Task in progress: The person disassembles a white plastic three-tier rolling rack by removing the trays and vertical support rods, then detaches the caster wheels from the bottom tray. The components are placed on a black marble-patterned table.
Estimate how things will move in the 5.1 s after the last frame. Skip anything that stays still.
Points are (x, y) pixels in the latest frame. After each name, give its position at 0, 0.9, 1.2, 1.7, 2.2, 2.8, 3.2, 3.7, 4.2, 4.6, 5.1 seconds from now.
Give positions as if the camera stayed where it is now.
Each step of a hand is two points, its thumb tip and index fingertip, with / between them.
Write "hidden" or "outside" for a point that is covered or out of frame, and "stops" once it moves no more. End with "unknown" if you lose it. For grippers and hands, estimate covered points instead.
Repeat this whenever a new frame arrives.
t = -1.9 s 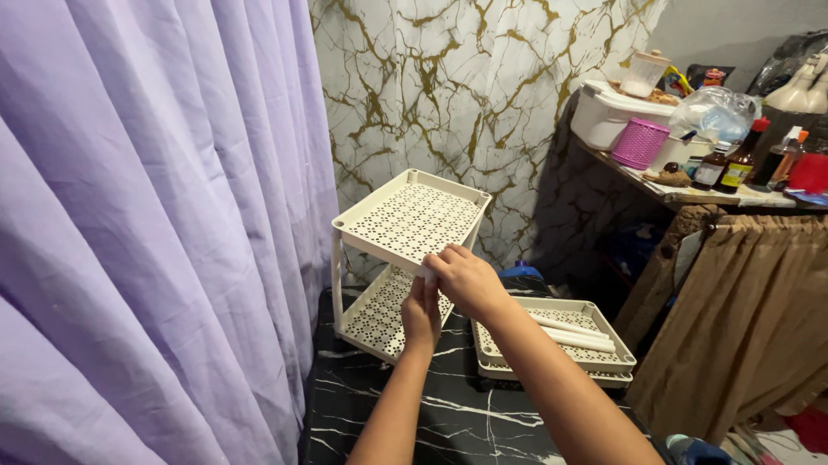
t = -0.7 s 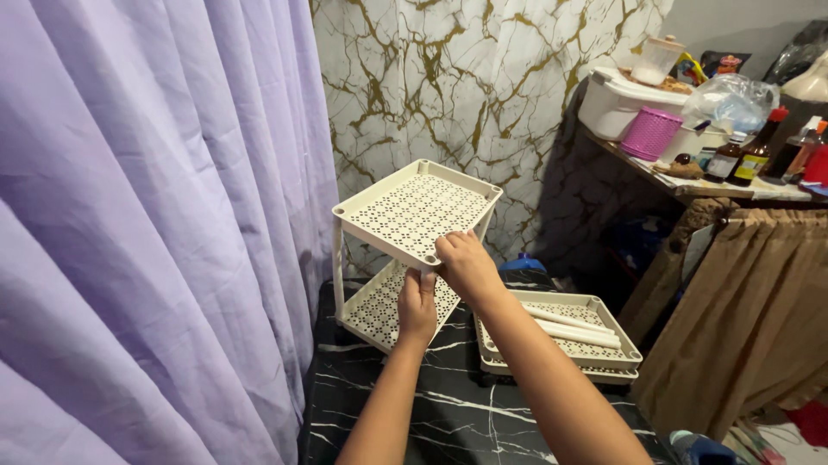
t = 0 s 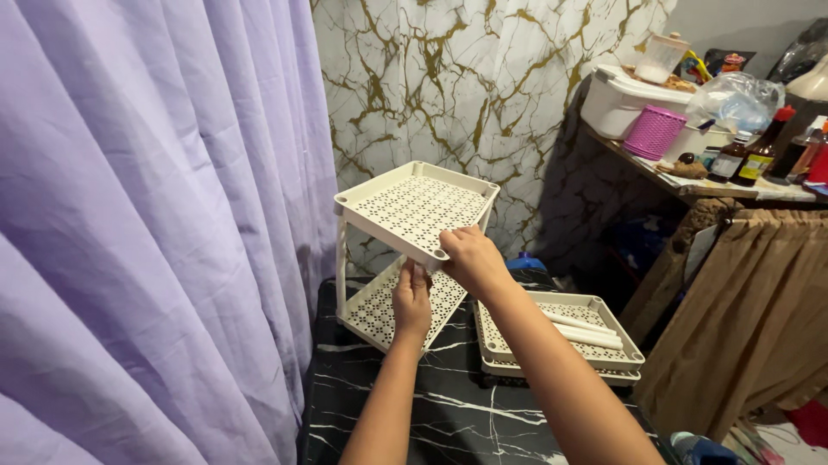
white perforated plastic tray: (418, 211) (398, 212) (404, 221) (411, 212) (420, 218) (435, 200) (494, 158) (626, 263) (593, 302) (579, 321) (570, 321)
white perforated tray with casters: (391, 306) (391, 306) (398, 314) (391, 301) (416, 317) (424, 320) stops
white plastic support rod: (485, 218) (478, 268) (483, 307) (443, 296) (401, 284) (394, 276) stops
white plastic support rod: hidden (434, 254) (464, 276) (501, 249) (478, 329) (490, 316) stops
white plastic support rod: (422, 284) (332, 310) (322, 307) (330, 244) (352, 237) (375, 222) stops
white plastic support rod: (342, 264) (311, 232) (341, 273) (378, 276) (422, 280) (449, 226) stops
left hand: (420, 266)/(423, 253) (320, 244)/(340, 266) (297, 237)/(315, 248) (430, 282)/(431, 275) (403, 277)/(408, 271) (393, 271)/(401, 272) (387, 268)/(396, 275) (394, 269)/(399, 272) (394, 267)/(399, 268) (397, 266)/(404, 270) (394, 263)/(396, 262)
right hand: (444, 262)/(449, 249) (507, 254)/(512, 209) (494, 268)/(497, 247) (439, 273)/(447, 252) (439, 283)/(437, 260) (448, 252)/(467, 246) (534, 225)/(544, 215) (588, 299)/(603, 294) (525, 304)/(526, 307) (489, 294)/(494, 299) (506, 280)/(490, 273)

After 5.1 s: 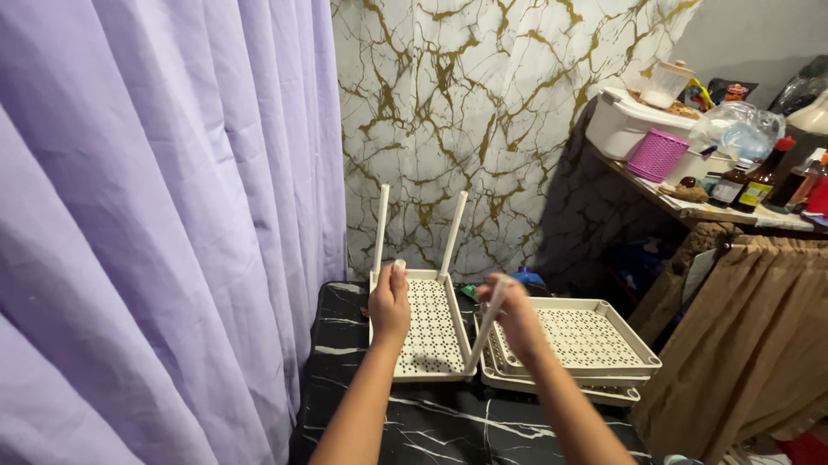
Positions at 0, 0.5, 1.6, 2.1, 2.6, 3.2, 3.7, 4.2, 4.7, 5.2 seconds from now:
white plastic support rod: (399, 279) (373, 297) (373, 297) (373, 297) (373, 297) (372, 296) (479, 223) (546, 311) (553, 325) (553, 325)
white plastic support rod: (485, 327) (469, 316) (580, 328) (567, 335) (545, 311) stops
left hand: (399, 268)/(401, 267) (446, 365)/(438, 363) (443, 371)/(439, 365) (425, 370)/(417, 359) (421, 358)/(415, 343) (427, 368)/(418, 361) (434, 370)/(423, 362) (436, 370)/(425, 364) (437, 367)/(424, 362) (413, 353)/(415, 344)
right hand: (508, 290)/(493, 283) (462, 292)/(459, 297) (551, 333)/(540, 321) (532, 334)/(526, 316) (361, 316)/(383, 287) (360, 300)/(361, 313) (489, 241)/(492, 237) (561, 319)/(555, 308) (522, 328)/(524, 305) (449, 385)/(444, 373)

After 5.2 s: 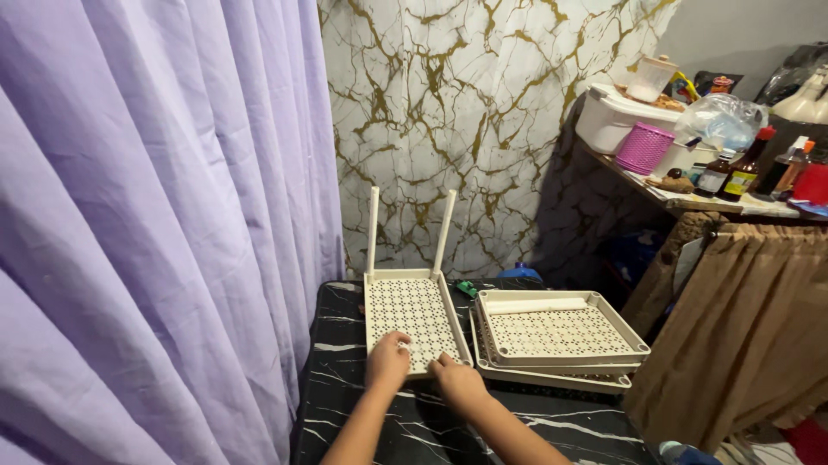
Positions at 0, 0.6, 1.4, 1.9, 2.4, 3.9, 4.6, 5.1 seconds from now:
white perforated tray with casters: (413, 320) (431, 311) (393, 269) (376, 330) (373, 321) (391, 313) stops
white plastic support rod: (373, 232) (323, 289) (428, 266) (445, 317) (446, 311) (510, 285) (515, 306) (515, 306)
white plastic support rod: (444, 234) (369, 204) (314, 245) (344, 335) (348, 313) stops
left hand: (404, 350)/(406, 342) (343, 315)/(336, 300) (435, 325)/(415, 316) (444, 379)/(416, 352) (418, 368)/(412, 356) (423, 363)/(420, 356) (424, 365)/(426, 341) (373, 364)/(341, 335)
right hand: (440, 380)/(435, 369) (514, 316)/(510, 313) (577, 291)/(579, 274) (509, 347)/(504, 329) (434, 328)/(449, 305) (525, 300)/(525, 289) (480, 317)/(480, 289) (366, 344)/(376, 310)

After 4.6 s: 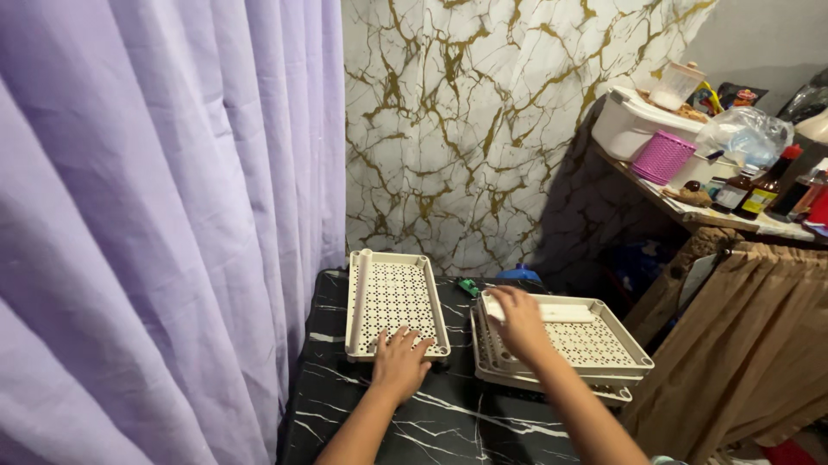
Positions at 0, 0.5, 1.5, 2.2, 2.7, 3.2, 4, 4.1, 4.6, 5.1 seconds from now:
white perforated tray with casters: (395, 305) (396, 310) (405, 307) (407, 308) (403, 305) (383, 286) (415, 295) (404, 296) (414, 295) (410, 300)
white plastic support rod: (358, 301) (358, 301) (475, 189) (566, 325) (554, 334) stops
black caster wheel: hidden hidden hidden hidden hidden (364, 272) (407, 319) (408, 323) (419, 332) (422, 342)
left hand: (427, 364)/(431, 339) (375, 360)/(343, 327) (382, 357)/(364, 328) (383, 358)/(364, 329) (382, 362)/(365, 345) (340, 340)/(349, 344) (388, 368)/(381, 353) (381, 344)/(374, 334) (401, 315)/(406, 323) (405, 314)/(405, 325)
right hand: (489, 319)/(491, 290) (370, 339)/(382, 305) (442, 204)/(440, 226) (559, 332)/(556, 319) (482, 328)/(478, 308) (414, 348)/(426, 307) (406, 335)/(409, 315) (407, 335)/(408, 317) (411, 341)/(418, 319) (414, 355)/(419, 330)

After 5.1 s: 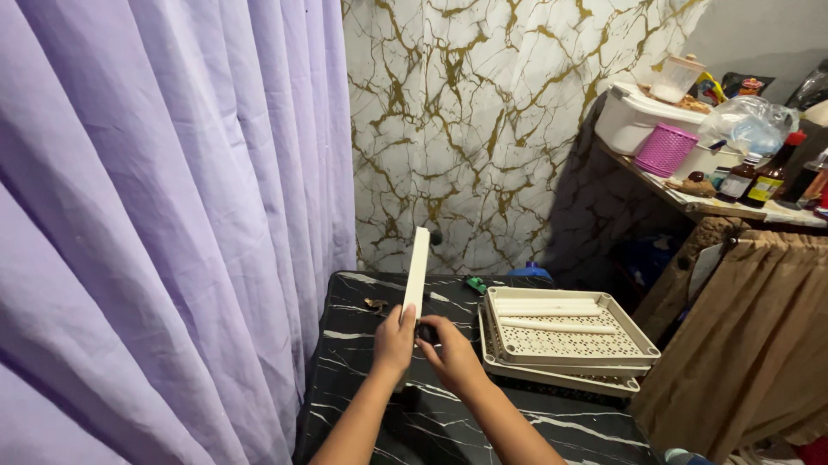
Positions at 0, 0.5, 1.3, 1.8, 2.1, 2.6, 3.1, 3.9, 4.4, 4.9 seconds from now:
black caster wheel: (427, 332) (437, 316) (438, 318) (437, 314) (437, 311) (440, 320) (436, 321) (440, 310) (438, 317) (438, 311)
left hand: (411, 307)/(412, 318) (423, 301)/(427, 303) (424, 298)/(428, 299) stops
right hand: (419, 345)/(424, 321) (432, 318)/(433, 317) (433, 324)/(436, 314) (432, 320)/(435, 313) (435, 311)/(434, 316) (446, 350)/(451, 313) (430, 324)/(434, 307) (437, 304)/(440, 311) (436, 330)/(441, 312) (434, 316)/(437, 311)

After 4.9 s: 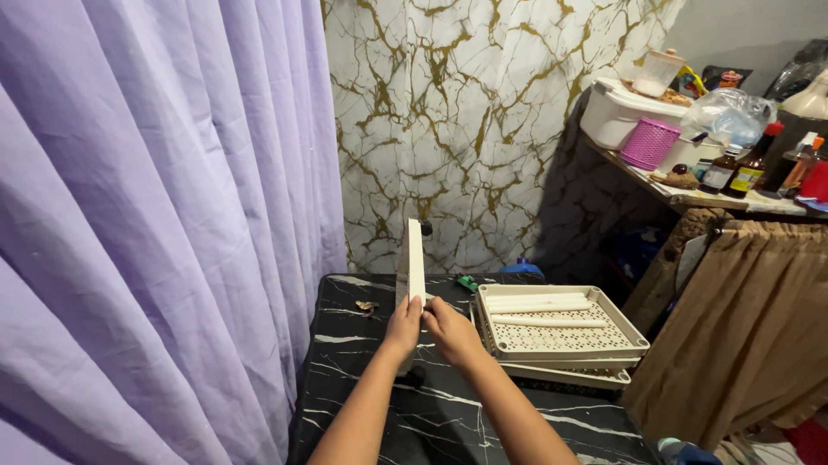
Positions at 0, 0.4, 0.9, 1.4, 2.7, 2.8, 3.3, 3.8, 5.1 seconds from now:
white perforated tray with casters: (411, 284) (415, 283) (412, 281) (414, 282) (418, 275) (417, 274) (418, 271) stops
right hand: (424, 315)/(428, 310) (430, 298)/(427, 314) (454, 304)/(457, 296) (430, 328)/(430, 308) (433, 324)/(437, 301) (430, 322)/(432, 302) (431, 301)/(437, 301) (430, 311)/(436, 302) (435, 293)/(433, 309)

